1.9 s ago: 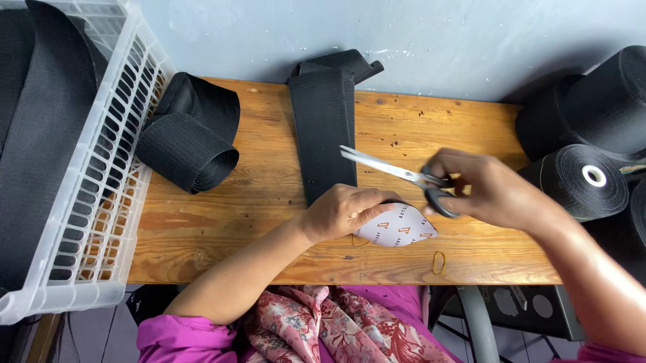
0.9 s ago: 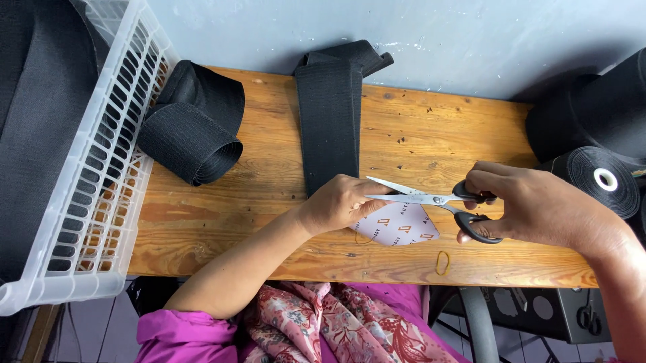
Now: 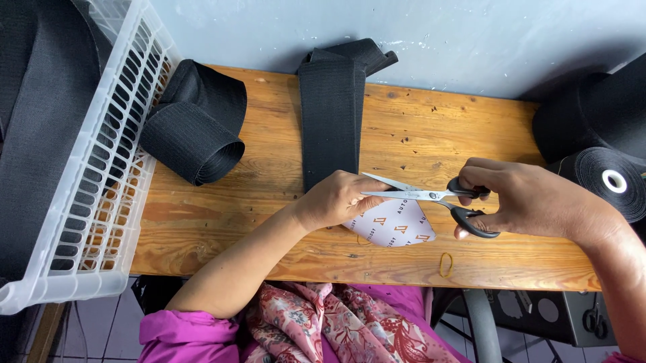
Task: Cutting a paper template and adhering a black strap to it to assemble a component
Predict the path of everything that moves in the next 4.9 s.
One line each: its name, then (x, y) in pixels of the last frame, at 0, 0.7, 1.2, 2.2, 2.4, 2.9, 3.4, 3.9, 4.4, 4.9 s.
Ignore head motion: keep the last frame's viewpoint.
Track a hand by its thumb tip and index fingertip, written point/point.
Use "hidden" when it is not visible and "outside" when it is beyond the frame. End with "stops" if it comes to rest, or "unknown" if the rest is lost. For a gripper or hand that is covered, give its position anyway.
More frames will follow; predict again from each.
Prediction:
black-handled scissors: (431, 196) (431, 197) (430, 195) (429, 192) (430, 187) (440, 165) (433, 170) (441, 174) stops
white printed paper template: (392, 223) (392, 224) (391, 223) (387, 225) (387, 224) (376, 174) (363, 161) (409, 109) (451, 61) (444, 61)
long black strap piece: (331, 123) (331, 124) (332, 121) (329, 124) (329, 123) (310, 109) (302, 101) (307, 105) (443, 27) (494, 102)
left hand: (384, 201)/(393, 189) (386, 202)/(393, 190) (386, 200)/(394, 193) (385, 200)/(393, 187) (388, 199)/(375, 203) (355, 149)/(362, 151) (336, 131)/(352, 125) (366, 157)/(361, 113) (321, 125)/(315, 115) (287, 98)/(281, 93)
right hand: (460, 238)/(466, 203) (459, 240)/(467, 208) (456, 237)/(467, 204) (451, 227)/(467, 196) (457, 212)/(464, 191) (444, 185)/(472, 163) (430, 176)/(430, 147) (424, 121)/(434, 115) outside outside

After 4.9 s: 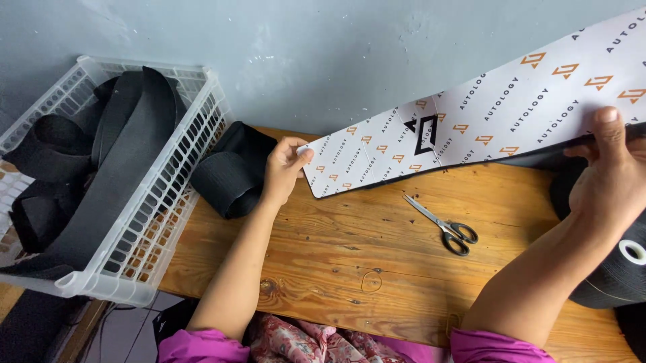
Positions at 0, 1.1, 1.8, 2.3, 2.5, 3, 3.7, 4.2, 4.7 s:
white printed paper template: (444, 129) (398, 170) (393, 146) (386, 167) (415, 158) (415, 199) (396, 193) stops
long black strap piece: (485, 163) (400, 93) (328, 97) (258, 90) (251, 90) (187, 76) (197, 127) (108, 126) (107, 135)
left hand: (311, 152)/(306, 149) (402, 173)/(384, 168) (311, 121)/(316, 99) (219, 78)/(205, 62) (199, 78)/(181, 58) (143, 89)/(129, 77) (174, 151)/(185, 146) (244, 182)/(237, 163) (241, 164)/(236, 141)
right hand: (609, 110)/(616, 98) (515, 94)/(479, 92) (435, 116)/(444, 107) (417, 128)/(419, 121) (454, 126)/(463, 119) (458, 162)/(489, 145) (223, 137)/(235, 102) (152, 139)/(152, 125) (332, 144)/(331, 118)

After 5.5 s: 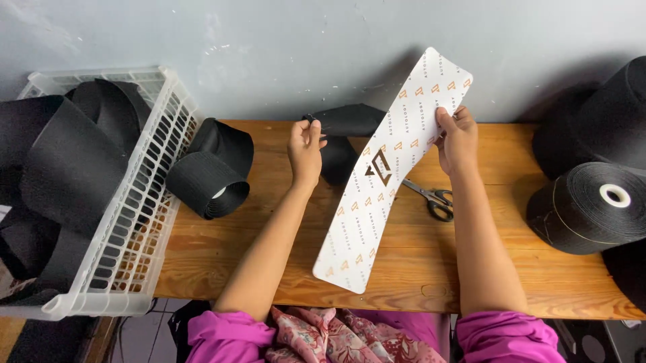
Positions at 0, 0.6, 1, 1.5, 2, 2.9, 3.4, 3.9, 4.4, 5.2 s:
white printed paper template: (382, 166) (388, 194) (386, 200) (360, 205) stops
short scuffed black strap piece: (343, 131) (291, 120) (255, 170) (311, 182) (348, 183) (366, 177) (392, 214) (377, 204) (382, 186) (318, 169)
left hand: (316, 122)/(315, 125) (266, 117)/(268, 107) (223, 119)/(236, 115) (287, 149)/(302, 134) (282, 184)/(283, 177) (295, 215)/(292, 214) (347, 278)/(332, 291) (323, 250)/(316, 271) (319, 247)/(316, 256) (293, 173)/(263, 128)
right hand: (440, 109)/(442, 111) (426, 135)/(444, 126) (420, 143)/(448, 132) (400, 127)/(376, 123) (427, 138)/(423, 112) (459, 116)/(464, 108) (433, 135)/(431, 124) (426, 126)/(433, 124) (440, 96)/(442, 98) (402, 122)/(340, 122)

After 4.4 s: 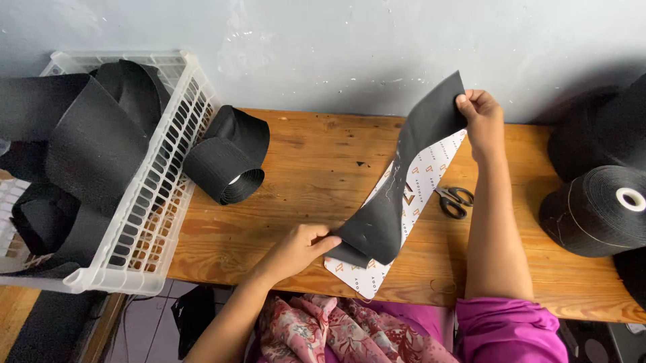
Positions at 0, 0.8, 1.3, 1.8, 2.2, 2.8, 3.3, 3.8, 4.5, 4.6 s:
short scuffed black strap piece: (399, 182) (341, 159) (328, 145) (320, 104) (300, 108) (287, 107) (286, 132) (247, 99) (249, 115) (239, 95)
loose roll of black strap: (226, 161) (226, 161) (226, 161) (226, 161) (226, 161) (225, 160) (201, 170) (168, 147) (165, 174) (195, 161)
left hand: (332, 238)/(328, 248) (312, 163)/(286, 117) (332, 158)/(325, 144) (324, 147)/(279, 114) (276, 174)/(265, 146) (224, 189)/(216, 151) (174, 183)/(159, 153) (140, 169)/(108, 150) (160, 189)/(122, 169) (189, 193)/(138, 161)
right hand: (460, 96)/(461, 98) (425, 118)/(360, 116) (343, 158)/(365, 111) (339, 118)/(362, 67) (303, 142)/(316, 86) (283, 130)/(282, 115) (294, 145)/(308, 124) (279, 126)/(281, 97) (268, 145)/(277, 114) (262, 150)/(268, 125)

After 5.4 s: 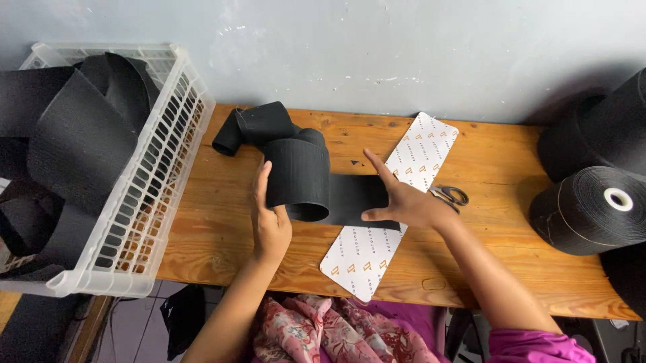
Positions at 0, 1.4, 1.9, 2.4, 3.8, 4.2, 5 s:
white printed paper template: (382, 232) (382, 232) (396, 197) (399, 195) (368, 207) (382, 207) (429, 195)
loose roll of black strap: (300, 179) (315, 188) (294, 175) (284, 170) (279, 175) (269, 177) (278, 176)
left hand: (272, 190)/(268, 165) (382, 172)/(366, 154) (346, 182)/(358, 165) (336, 178)/(345, 162) (335, 169)/(341, 159) (341, 161)/(332, 154) (351, 156)/(343, 145)
right hand: (355, 219)/(359, 145) (393, 157)/(391, 138) (423, 167)/(444, 141) (413, 175)/(437, 139) (400, 149)/(439, 121) (404, 156)/(429, 140) (541, 83)/(584, 47)

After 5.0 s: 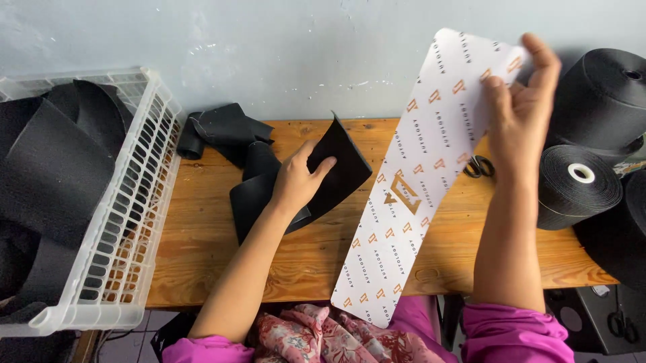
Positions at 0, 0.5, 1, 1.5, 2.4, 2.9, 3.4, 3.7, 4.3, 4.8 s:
white printed paper template: (407, 187) (361, 200) (374, 199) (404, 204) (374, 209) (373, 202) (363, 217) (355, 203) (351, 186) (366, 170)
loose roll of black strap: (262, 187) (268, 184) (255, 192) (258, 191) (250, 199) (245, 200) (248, 193) (245, 197) (244, 195) (237, 188)
left hand: (332, 160)/(323, 150) (346, 116)/(325, 123) (341, 111)/(337, 122) (349, 114)/(336, 125) (356, 152)/(347, 149) (343, 149)/(330, 162) (325, 117)/(316, 138) (336, 140)/(339, 141) (343, 151)/(337, 144) (344, 177)/(326, 140)
right hand: (493, 76)/(524, 42) (413, 133)/(427, 105) (443, 145)/(458, 137) (466, 134)/(485, 109) (422, 116)/(424, 108) (425, 123)/(427, 98) (369, 194)/(376, 177) (386, 131)/(391, 125) (431, 93)/(432, 87) (477, 75)/(471, 87)

